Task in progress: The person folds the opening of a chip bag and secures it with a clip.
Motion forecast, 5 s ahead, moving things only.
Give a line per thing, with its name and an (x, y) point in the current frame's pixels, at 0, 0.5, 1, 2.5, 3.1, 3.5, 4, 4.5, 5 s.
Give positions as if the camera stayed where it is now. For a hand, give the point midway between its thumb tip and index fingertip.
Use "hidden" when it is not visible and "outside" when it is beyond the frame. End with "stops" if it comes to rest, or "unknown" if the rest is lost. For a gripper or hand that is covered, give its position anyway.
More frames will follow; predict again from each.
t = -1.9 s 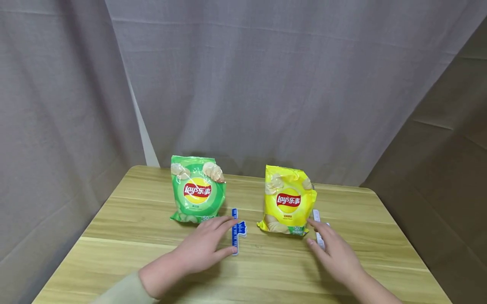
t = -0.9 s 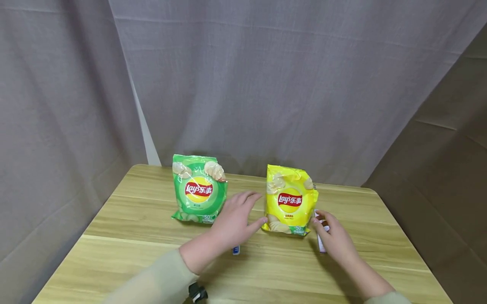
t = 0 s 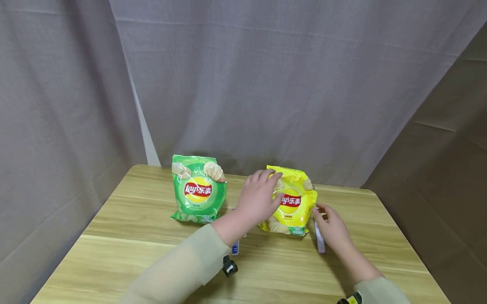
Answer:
left hand: (288, 183) (297, 170) (300, 169) (300, 173) (300, 172) (299, 173) (302, 172) (299, 172) (298, 173)

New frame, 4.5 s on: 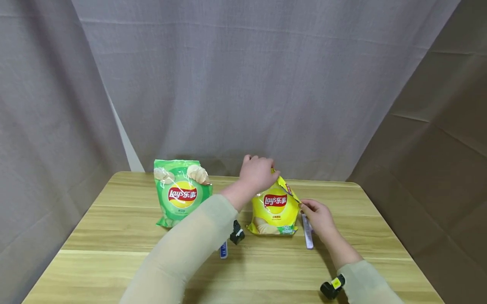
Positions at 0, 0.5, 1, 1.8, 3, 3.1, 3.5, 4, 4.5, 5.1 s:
right hand: (308, 202) (309, 201) (306, 201) (306, 201) (317, 210) (318, 211) (323, 217) (324, 223) (324, 221) (326, 214)

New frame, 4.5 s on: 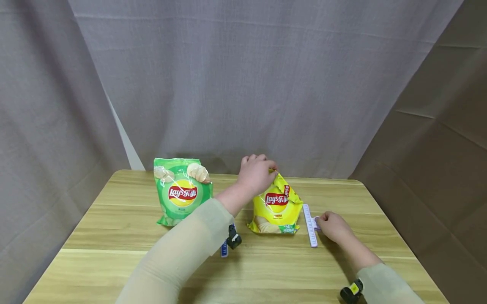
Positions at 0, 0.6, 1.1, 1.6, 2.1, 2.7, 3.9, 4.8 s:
lavender bag clip: (312, 225) (315, 223) (316, 225) (316, 225) (317, 224) (318, 211) (303, 197) (300, 194)
right hand: (327, 220) (328, 213) (328, 217) (327, 219) (328, 218) (329, 208) (317, 194) (315, 191)

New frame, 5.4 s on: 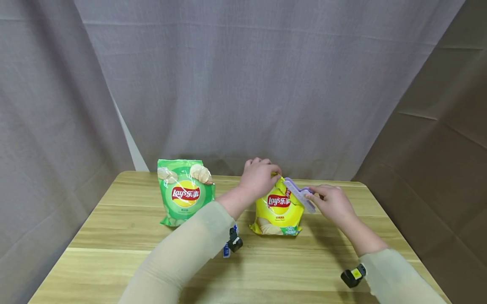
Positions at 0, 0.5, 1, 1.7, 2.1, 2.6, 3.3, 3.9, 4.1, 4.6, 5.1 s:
right hand: (314, 191) (313, 191) (315, 193) (311, 192) (308, 190) (307, 190) stops

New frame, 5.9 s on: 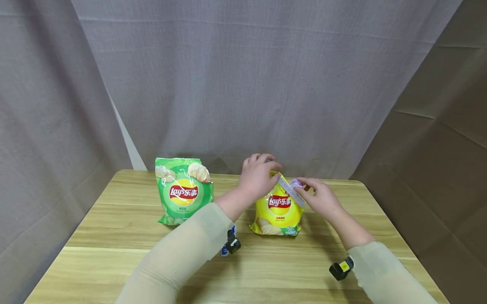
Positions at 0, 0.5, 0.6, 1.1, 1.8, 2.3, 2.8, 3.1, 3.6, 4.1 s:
left hand: (288, 171) (285, 166) (284, 167) (280, 169) (273, 173) (259, 183) (241, 197) (228, 202) (214, 209) (207, 208)
right hand: (303, 183) (301, 181) (301, 180) (297, 179) (302, 177) (308, 185) (301, 198) (295, 207) (289, 214) (276, 215)

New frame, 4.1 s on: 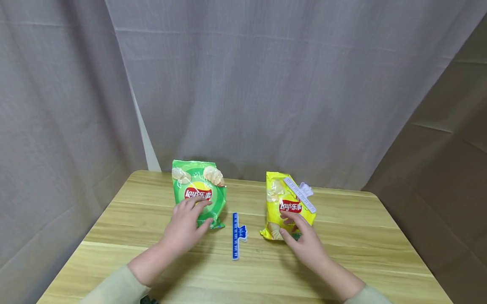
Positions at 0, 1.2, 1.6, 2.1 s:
left hand: (220, 210) (214, 183) (217, 173) (217, 162)
right hand: (288, 221) (245, 211) (242, 207) (236, 200)

